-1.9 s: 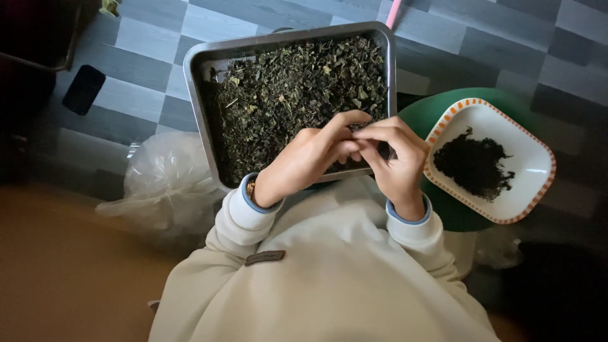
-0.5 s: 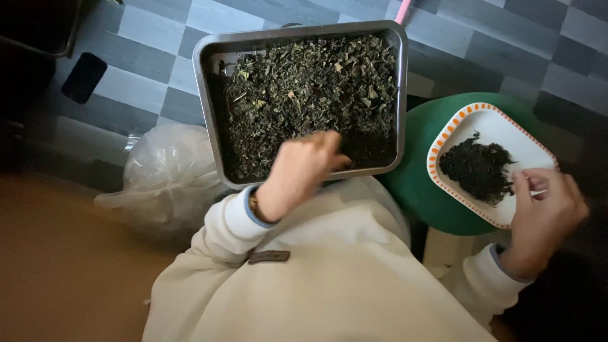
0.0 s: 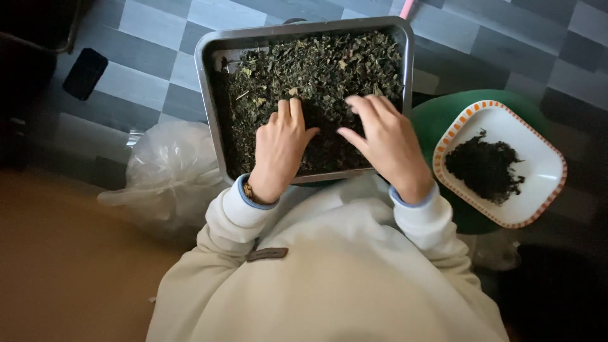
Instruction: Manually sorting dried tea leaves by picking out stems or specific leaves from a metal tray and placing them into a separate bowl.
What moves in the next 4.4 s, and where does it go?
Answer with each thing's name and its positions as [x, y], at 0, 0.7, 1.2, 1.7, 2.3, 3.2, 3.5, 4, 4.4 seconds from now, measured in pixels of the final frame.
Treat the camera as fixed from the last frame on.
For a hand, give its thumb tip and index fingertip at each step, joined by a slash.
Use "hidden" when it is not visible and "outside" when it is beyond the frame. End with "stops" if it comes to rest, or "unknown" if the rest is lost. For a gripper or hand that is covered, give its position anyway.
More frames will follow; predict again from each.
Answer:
left hand: [317, 134]/[293, 108] [327, 120]/[317, 82] [327, 115]/[315, 73] [329, 113]/[317, 75] [327, 112]/[320, 76] [322, 107]/[317, 76] [321, 105]/[319, 83] [326, 106]/[326, 97] [322, 103]/[325, 99]
right hand: [343, 130]/[348, 102] [333, 115]/[332, 86] [338, 102]/[335, 74] [343, 88]/[338, 75] [341, 90]/[337, 76] [350, 88]/[340, 80] [341, 94]/[333, 85] [333, 100]/[325, 92] [335, 101]/[327, 94]

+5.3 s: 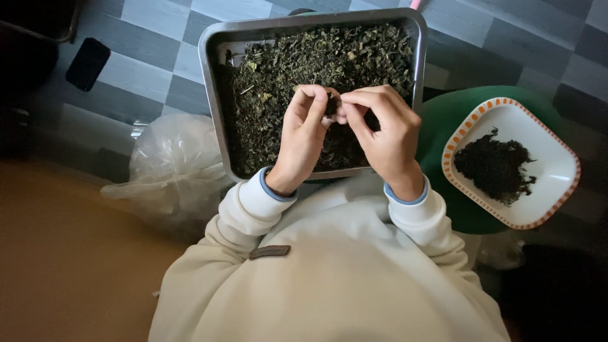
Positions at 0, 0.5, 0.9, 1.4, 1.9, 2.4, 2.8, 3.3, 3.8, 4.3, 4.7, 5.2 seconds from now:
left hand: [320, 92]/[328, 95] [316, 92]/[328, 91] [307, 92]/[330, 74] [305, 93]/[327, 69] [326, 107]/[331, 71] [323, 105]/[332, 75] [320, 102]/[332, 71] [321, 103]/[333, 74] [321, 104]/[333, 72] [326, 106]/[331, 71] [345, 116]/[333, 71] [346, 112]/[335, 72]
right hand: [348, 97]/[343, 96] [350, 103]/[348, 104] [355, 98]/[352, 101] [352, 97]/[351, 105] [355, 96]/[355, 104] [353, 98]/[351, 104] [354, 99]/[353, 107] [354, 98]/[356, 103] [359, 99]/[360, 99] [366, 97]/[368, 91] [360, 98]/[341, 98] [356, 97]/[347, 97]

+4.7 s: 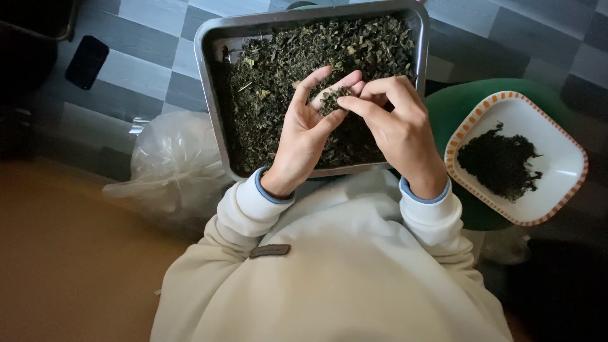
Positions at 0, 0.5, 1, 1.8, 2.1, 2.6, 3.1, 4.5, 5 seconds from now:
clump of dried tea leaves: [333, 101] [332, 100] [329, 101] [329, 94] [326, 93] [329, 91] [336, 79] [328, 79] [321, 78]
small dark tea leaf piece: hidden hidden hidden hidden hidden hidden hidden [344, 90] [483, 118]
left hand: [344, 112]/[331, 65] [345, 108]/[333, 67] [312, 94]/[324, 70] [282, 87]/[318, 60] [277, 90]/[315, 58] [284, 90]/[321, 55] [285, 80]/[325, 37] [283, 81]/[321, 44] [278, 78]/[318, 44]
right hand: [359, 94]/[340, 94] [355, 93]/[346, 93] [405, 109]/[402, 110] [378, 137]/[390, 120] [336, 110]/[340, 91] [335, 104]/[341, 88] [346, 87]/[347, 70] [346, 88]/[345, 82] [485, 120]/[490, 114]

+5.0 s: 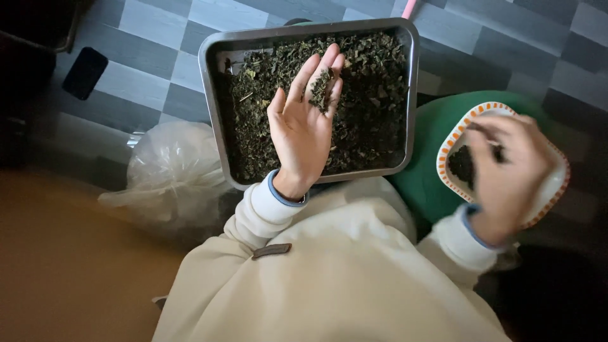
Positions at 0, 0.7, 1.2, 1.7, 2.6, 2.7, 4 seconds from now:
left hand: [280, 89]/[319, 58] [281, 91]/[317, 57] [280, 98]/[313, 55] [283, 94]/[316, 55] [299, 135]/[317, 127] [299, 135]/[315, 130] [318, 116]/[305, 78]
right hand: [473, 128]/[477, 123] [411, 143]/[413, 147] [324, 110]/[332, 108] [333, 106]/[333, 111] [514, 164]/[512, 166] [518, 171]/[518, 168] [345, 109]/[340, 84]

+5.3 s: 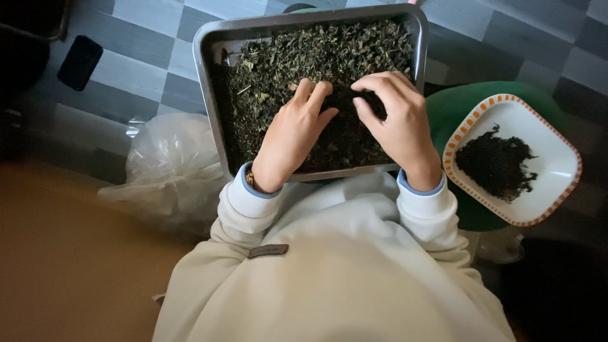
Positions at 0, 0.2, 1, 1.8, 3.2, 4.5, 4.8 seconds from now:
left hand: [334, 111]/[329, 92] [332, 108]/[327, 99] [324, 106]/[326, 102] [341, 106]/[343, 99] [333, 110]/[329, 102] [341, 100]/[342, 88] [344, 106]/[343, 94]
right hand: [356, 95]/[353, 87] [349, 100]/[349, 90] [344, 104]/[347, 98] [348, 105]/[351, 98] [527, 155]/[533, 147] [364, 101]/[365, 100] [367, 111]/[366, 108]

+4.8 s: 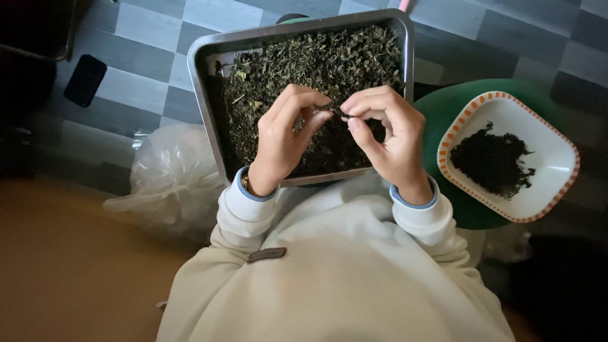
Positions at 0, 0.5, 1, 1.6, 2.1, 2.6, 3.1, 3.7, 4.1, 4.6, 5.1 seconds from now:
small dark tea stem: [338, 113] [337, 117] [348, 119] [532, 153] hidden hidden hidden hidden hidden hidden hidden
left hand: [331, 111]/[330, 99] [337, 118]/[336, 111] [337, 117]/[338, 112] [337, 135]/[331, 132] [337, 135]/[323, 138] [324, 119]/[303, 123] [325, 119]/[305, 115] [332, 146]/[326, 88] [326, 126]/[328, 78] [321, 112]/[319, 76] [326, 109]/[316, 76]
right hand: [352, 114]/[352, 111] [344, 116]/[344, 114] [359, 111]/[359, 114] [546, 156]/[546, 153] [430, 119]/[433, 113] [317, 80]/[307, 62] [339, 110]/[327, 96] [345, 140]/[342, 92] [339, 117]/[334, 86] [340, 105]/[337, 87] [337, 105]/[336, 88]

